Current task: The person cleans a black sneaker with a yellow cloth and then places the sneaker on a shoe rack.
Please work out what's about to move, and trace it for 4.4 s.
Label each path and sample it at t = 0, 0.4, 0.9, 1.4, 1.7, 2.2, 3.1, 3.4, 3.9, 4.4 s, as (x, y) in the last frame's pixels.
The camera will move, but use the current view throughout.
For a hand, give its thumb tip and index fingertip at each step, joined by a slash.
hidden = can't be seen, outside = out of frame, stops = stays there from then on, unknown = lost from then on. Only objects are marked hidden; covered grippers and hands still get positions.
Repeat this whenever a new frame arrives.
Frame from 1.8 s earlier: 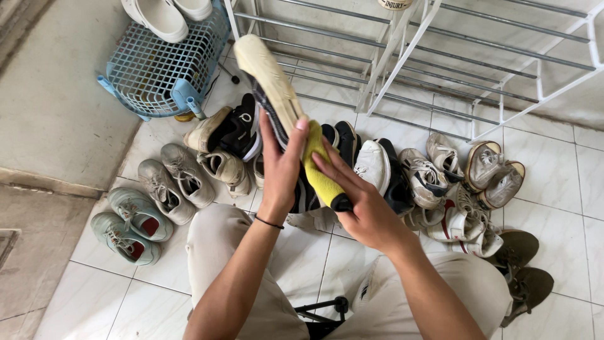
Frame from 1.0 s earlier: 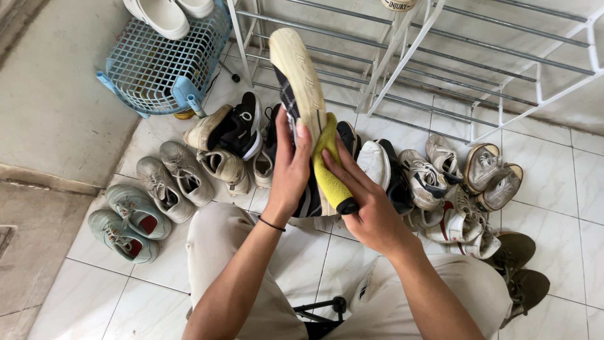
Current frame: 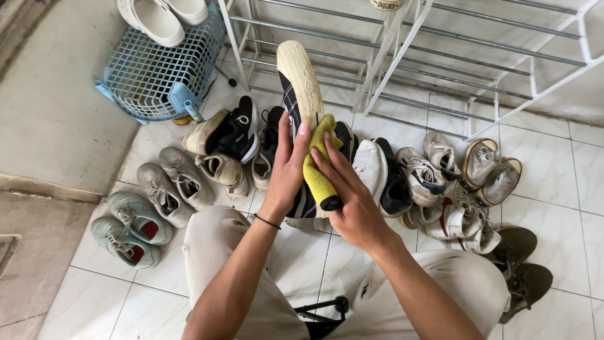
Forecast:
black sneaker with cream sole and white laces: (307, 123) (300, 122) (310, 126) (325, 137) (338, 151) (342, 149) (348, 152) (343, 149) (344, 149) (359, 161)
yellow cloth with black edge: (321, 165) (318, 169) (325, 165) (344, 147) (369, 132) (380, 128) (404, 121) (392, 127) (402, 140) (424, 133)
left hand: (303, 128)/(298, 107) (296, 132)/(290, 106) (304, 138)/(299, 110) (327, 145)/(317, 117) (348, 166)/(332, 130) (355, 175)/(343, 130) (359, 189)/(359, 144) (357, 180)/(349, 133) (357, 179)/(351, 133) (362, 193)/(363, 147)
right hand: (324, 192)/(313, 149) (323, 193)/(310, 153) (326, 185)/(318, 148) (340, 172)/(337, 138) (358, 157)/(363, 119) (369, 149)/(374, 111) (392, 137)/(402, 104) (383, 146)/(386, 118) (410, 134)/(407, 97) (443, 130)/(423, 93)

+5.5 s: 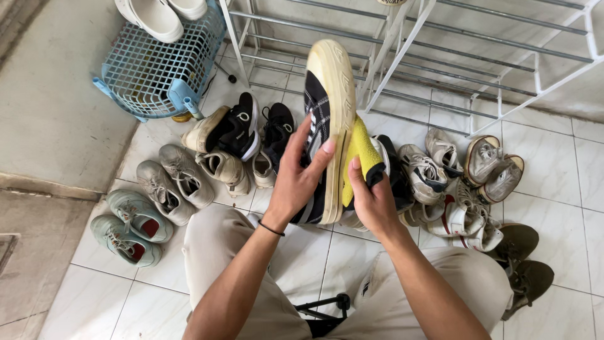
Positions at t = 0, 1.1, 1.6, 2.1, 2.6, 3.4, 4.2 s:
black sneaker with cream sole and white laces: (327, 130) (292, 117) (329, 118) (323, 120) (308, 112) (293, 104) (303, 108)
yellow cloth with black edge: (361, 156) (317, 168) (365, 159) (355, 155) (330, 151) (325, 164) (323, 162)
left hand: (331, 146)/(314, 115) (294, 121)/(289, 102) (306, 132)/(271, 101) (322, 139)/(312, 109) (310, 131)/(301, 108) (297, 125)/(284, 102) (307, 132)/(292, 108)
right hand: (353, 164)/(345, 162) (316, 201)/(305, 159) (350, 160)/(361, 120) (344, 164)/(354, 130) (330, 179)/(323, 143) (336, 196)/(310, 161) (319, 192)/(308, 161)

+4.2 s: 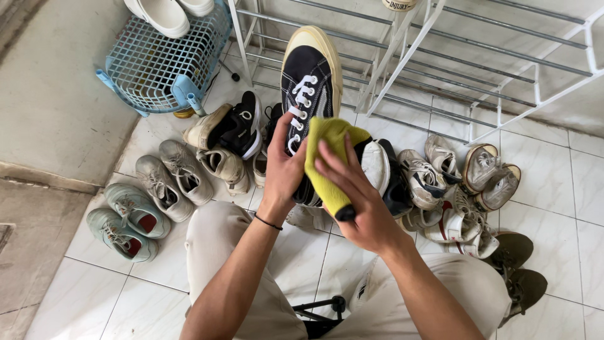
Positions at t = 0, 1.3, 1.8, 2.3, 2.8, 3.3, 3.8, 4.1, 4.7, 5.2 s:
black sneaker with cream sole and white laces: (311, 109) (330, 115) (345, 123) (347, 130) (352, 130) (362, 137) (366, 151) (367, 143) (343, 125) (340, 123)
yellow cloth with black edge: (330, 162) (350, 152) (369, 137) (375, 141) (385, 132) (406, 127) (423, 116) (423, 122) (374, 137) (369, 140)
left hand: (313, 133)/(300, 108) (334, 150)/(319, 113) (350, 160)/(334, 121) (352, 165)/(338, 127) (356, 168)/(344, 126) (361, 175)/(354, 136) (367, 190)/(368, 151) (364, 179)/(358, 142) (346, 155)/(334, 121) (347, 156)/(330, 118)
right hand: (324, 193)/(315, 161) (341, 181)/(339, 148) (354, 167)/(362, 131) (360, 165)/(380, 127) (372, 156)/(388, 119) (396, 145)/(407, 113) (400, 143)/(394, 120) (413, 130)/(423, 98) (358, 158)/(375, 120) (353, 158)/(371, 121)

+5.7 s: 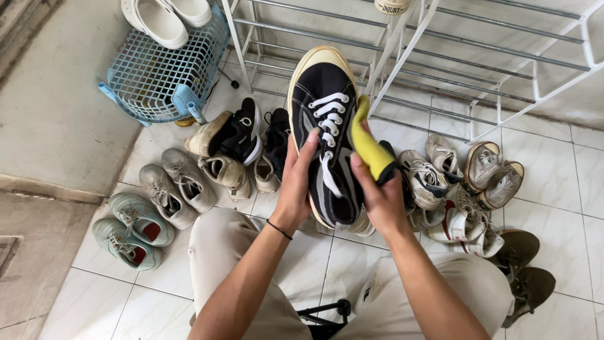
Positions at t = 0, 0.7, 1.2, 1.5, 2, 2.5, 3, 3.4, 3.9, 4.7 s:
black sneaker with cream sole and white laces: (326, 135) (328, 135) (327, 135) (294, 124) (282, 120) (287, 131) (305, 141) (311, 142) (297, 137) (321, 127)
yellow cloth with black edge: (371, 144) (357, 142) (351, 143) (346, 161) (344, 159) (342, 153) (346, 155) (350, 154) (339, 155) (367, 151)
left hand: (311, 136)/(315, 120) (331, 145)/(312, 116) (317, 140)/(310, 118) (271, 128)/(274, 114) (257, 131)/(255, 118) (259, 128)/(265, 120) (307, 137)/(294, 120) (310, 141)/(305, 125) (296, 135)/(286, 120) (312, 138)/(302, 114)
right hand: (354, 157)/(362, 125) (346, 173)/(339, 145) (339, 172)/(334, 144) (342, 173)/(337, 146) (317, 186)/(318, 175) (322, 187)/(353, 149) (333, 188)/(356, 150) (344, 184)/(352, 149) (329, 191)/(340, 155) (360, 162)/(350, 145)

